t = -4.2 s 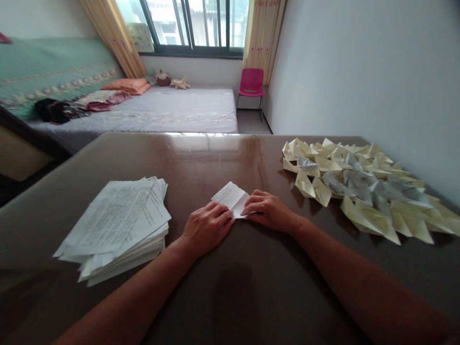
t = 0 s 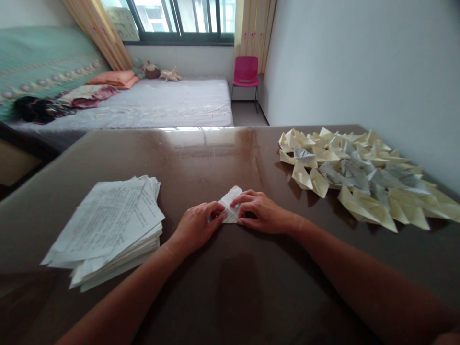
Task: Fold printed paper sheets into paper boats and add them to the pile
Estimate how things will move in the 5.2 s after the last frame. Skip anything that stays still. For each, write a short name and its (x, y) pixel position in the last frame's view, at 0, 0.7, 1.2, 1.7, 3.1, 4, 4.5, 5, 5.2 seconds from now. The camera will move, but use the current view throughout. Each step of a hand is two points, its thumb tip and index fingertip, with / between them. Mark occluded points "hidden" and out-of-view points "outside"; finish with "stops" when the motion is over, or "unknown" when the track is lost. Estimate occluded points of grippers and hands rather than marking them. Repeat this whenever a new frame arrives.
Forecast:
left hand: (224, 215)/(224, 214) (226, 213)/(225, 207) (227, 210)/(228, 206) (230, 217)/(237, 208) (234, 230)/(244, 221) (237, 230)/(236, 217) (223, 219)/(227, 217) (230, 225)/(235, 216) (219, 217)/(228, 211)
right hand: (240, 223)/(241, 223) (235, 218)/(242, 220) (236, 216)/(238, 215) (236, 215)/(236, 213) (241, 198)/(234, 187) (246, 209)/(248, 209) (242, 210)/(243, 213) (239, 193)/(236, 194) (244, 197)/(244, 198)

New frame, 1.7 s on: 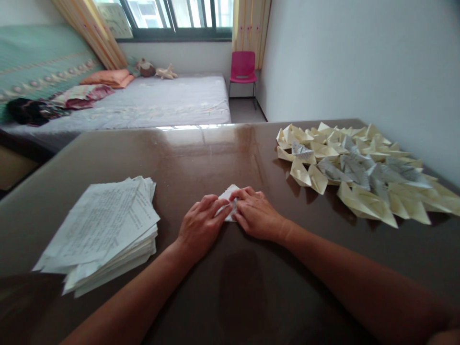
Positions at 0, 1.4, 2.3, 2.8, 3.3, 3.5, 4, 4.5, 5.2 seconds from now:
left hand: (227, 216)/(234, 208) (231, 230)/(241, 221) (234, 230)/(233, 216) (219, 219)/(224, 217) (227, 225)/(232, 216) (216, 217)/(225, 210) (219, 214)/(226, 207) (228, 215)/(225, 207) (216, 199)/(218, 198)
right hand: (233, 214)/(233, 213) (238, 197)/(231, 185) (244, 208)/(246, 208) (238, 209)/(240, 212) (236, 192)/(232, 192) (241, 196)/(241, 197) (234, 222)/(230, 204) (240, 206)/(237, 207) (242, 195)/(242, 198)

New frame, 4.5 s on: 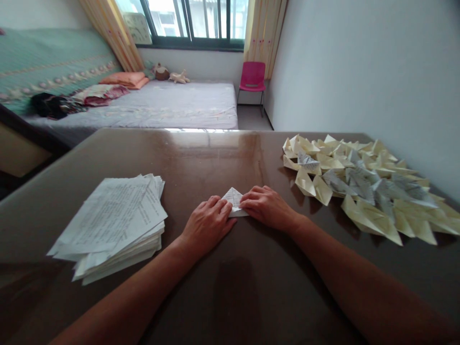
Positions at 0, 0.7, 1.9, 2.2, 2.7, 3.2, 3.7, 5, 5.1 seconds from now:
left hand: (233, 218)/(230, 210) (223, 202)/(224, 201) (235, 221)/(241, 209) (234, 222)/(240, 209) (223, 217)/(222, 210) (219, 213)/(217, 216) (229, 217)/(236, 206) (236, 223)/(235, 212) (232, 219)/(234, 214)
right hand: (245, 210)/(242, 211) (247, 200)/(246, 203) (256, 196)/(253, 194) (247, 217)/(242, 211) (260, 216)/(256, 217) (246, 204)/(251, 199) (247, 204)/(248, 203) (242, 213)/(237, 212) (245, 212)/(239, 211)

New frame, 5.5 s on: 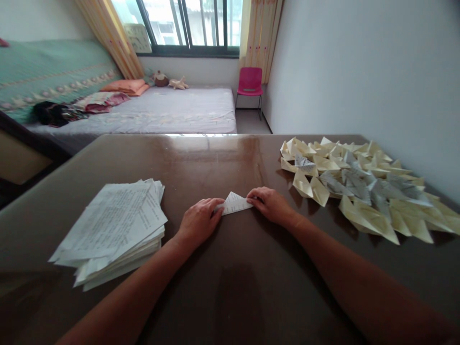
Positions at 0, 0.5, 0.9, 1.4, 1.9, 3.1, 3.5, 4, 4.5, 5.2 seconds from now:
folded white printed paper sheet: (234, 204) (234, 204) (234, 201) (237, 202) (236, 203) (239, 201) (239, 201) (244, 205) (235, 199) (234, 202)
left hand: (222, 208)/(224, 203) (223, 209)/(226, 200) (232, 222)/(242, 211) (229, 222)/(236, 212) (228, 216)/(238, 202) (243, 211)/(244, 208) (245, 211)/(245, 207) (246, 207)/(245, 203) (242, 214)/(247, 207) (241, 214)/(247, 208)
right hand: (249, 200)/(248, 202) (251, 202)/(252, 198) (246, 213)/(240, 208) (258, 200)/(259, 201) (251, 208)/(251, 208) (252, 206)/(252, 207) (252, 208)/(251, 208) (252, 205)/(252, 206) (252, 205)/(255, 205) unknown

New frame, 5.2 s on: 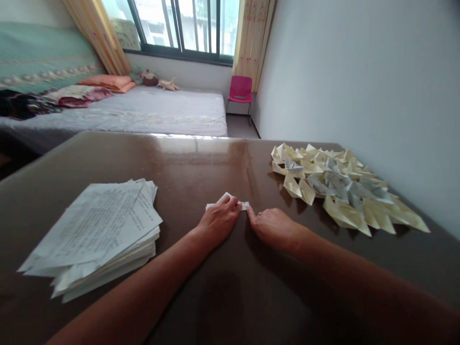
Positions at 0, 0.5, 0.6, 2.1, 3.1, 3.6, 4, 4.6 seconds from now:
folded white printed paper sheet: (230, 202) (235, 202) (238, 205) (236, 207) (225, 218) (233, 216) (238, 200) (237, 204)
left hand: (237, 213)/(242, 208) (237, 208)/(240, 206) (236, 204)/(240, 200) (237, 206)/(232, 202) (236, 207)/(233, 205) (242, 206)/(241, 207) (249, 216)/(252, 210) (258, 230)/(258, 217)

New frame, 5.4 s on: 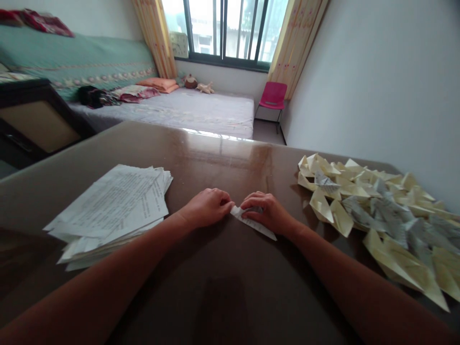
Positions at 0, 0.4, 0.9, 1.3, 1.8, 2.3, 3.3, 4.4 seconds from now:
left hand: (233, 205)/(229, 212) (233, 212)/(231, 213) (227, 218)/(235, 222) (232, 217)/(233, 217) (231, 211)/(231, 209) (236, 218)/(228, 216) (237, 213)/(229, 220) (238, 208)/(234, 211)

